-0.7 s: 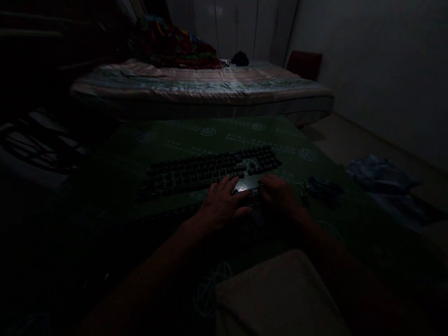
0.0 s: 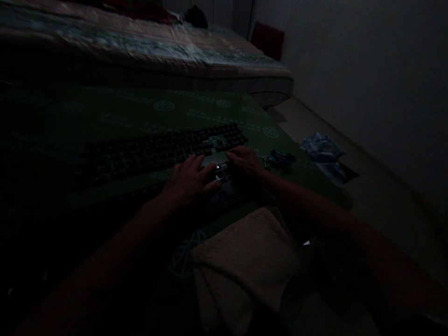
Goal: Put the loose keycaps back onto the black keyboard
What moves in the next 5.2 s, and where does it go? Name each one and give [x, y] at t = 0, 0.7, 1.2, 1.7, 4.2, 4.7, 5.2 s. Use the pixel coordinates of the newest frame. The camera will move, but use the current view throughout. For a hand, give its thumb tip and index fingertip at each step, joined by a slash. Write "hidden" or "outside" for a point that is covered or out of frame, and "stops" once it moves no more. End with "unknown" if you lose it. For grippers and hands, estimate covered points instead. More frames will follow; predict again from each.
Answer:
left hand: [218, 184]/[215, 166] [221, 188]/[215, 169] [218, 188]/[214, 172] [128, 201]/[128, 184] outside/[30, 221] outside/[36, 223] outside/[27, 224]

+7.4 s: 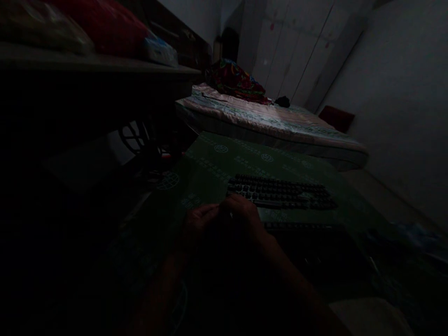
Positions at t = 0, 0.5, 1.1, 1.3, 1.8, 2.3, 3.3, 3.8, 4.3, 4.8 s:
small black keycap: hidden hidden hidden [231, 218] [230, 222] [223, 219] [220, 217] [220, 219] [219, 222] [220, 223]
left hand: [224, 209]/[225, 208] [227, 215]/[229, 210] [228, 216]/[231, 220] [221, 208]/[226, 213] [207, 248]/[215, 248] [211, 222]/[211, 219] [216, 217]/[213, 221] [216, 216]/[215, 223] [217, 215]/[212, 229] [219, 214]/[220, 227]
right hand: [225, 211]/[222, 214] [230, 216]/[223, 215] [232, 222]/[227, 225] [236, 219]/[231, 222] [236, 221]/[233, 225] [229, 226]/[220, 223] [219, 227]/[219, 217] [219, 229]/[217, 220] [216, 232]/[216, 226] [216, 233]/[214, 225]

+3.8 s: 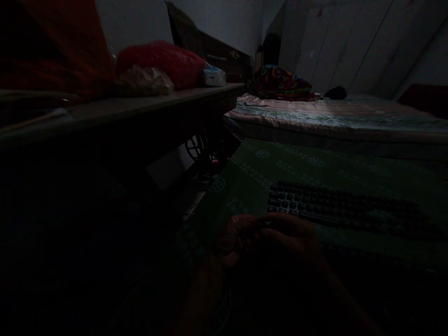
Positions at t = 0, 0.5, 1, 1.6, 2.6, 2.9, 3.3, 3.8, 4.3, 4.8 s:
small black keycap: [264, 224] [263, 227] [264, 228] [264, 229] [263, 230] [262, 228] [270, 222] [260, 230] stops
left hand: [260, 220]/[258, 226] [261, 219]/[255, 232] [262, 219]/[263, 232] [263, 222]/[260, 234] [261, 221]/[256, 230] [262, 220]/[256, 228] [257, 219]/[255, 224] [256, 232]/[256, 232] [258, 242]/[257, 235] [259, 244]/[257, 237]
right hand: [262, 233]/[261, 225] [260, 237]/[259, 230] [260, 238]/[257, 228] [258, 237]/[259, 232] [259, 238]/[255, 230] [259, 236]/[254, 230] [271, 227]/[267, 223] [266, 243]/[262, 243] [264, 246]/[262, 245] [264, 247]/[263, 246]

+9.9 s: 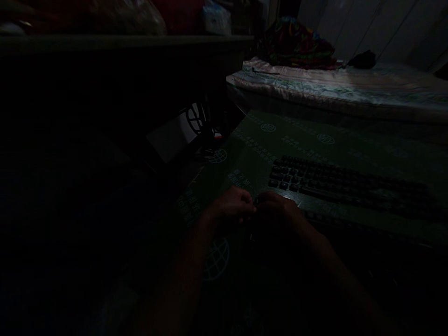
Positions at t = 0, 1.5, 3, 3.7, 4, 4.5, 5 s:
small black keycap: [256, 203] hidden [254, 201] [263, 196] [266, 197] [265, 197] [263, 200]
left hand: [256, 211]/[253, 211] [254, 212]/[253, 210] [258, 215]/[268, 208] [263, 198]/[263, 195] [264, 200]/[264, 196] [265, 194]/[261, 204] [265, 194]/[262, 206]
right hand: [260, 214]/[256, 214] [260, 218]/[254, 215] [262, 214]/[254, 211] [265, 202]/[259, 201] [262, 205]/[259, 202] [263, 205]/[263, 202] [264, 208]/[261, 202]

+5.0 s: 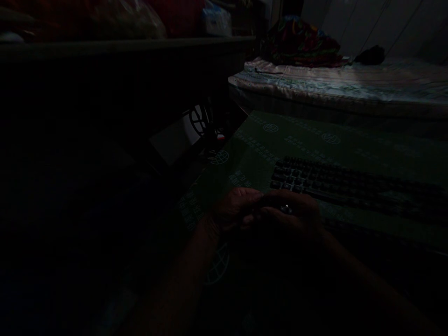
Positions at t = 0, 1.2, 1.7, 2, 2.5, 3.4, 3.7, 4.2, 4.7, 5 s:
left hand: [265, 197]/[263, 209] [257, 213]/[255, 204] stops
right hand: [265, 211]/[262, 205] [263, 215]/[263, 216] stops

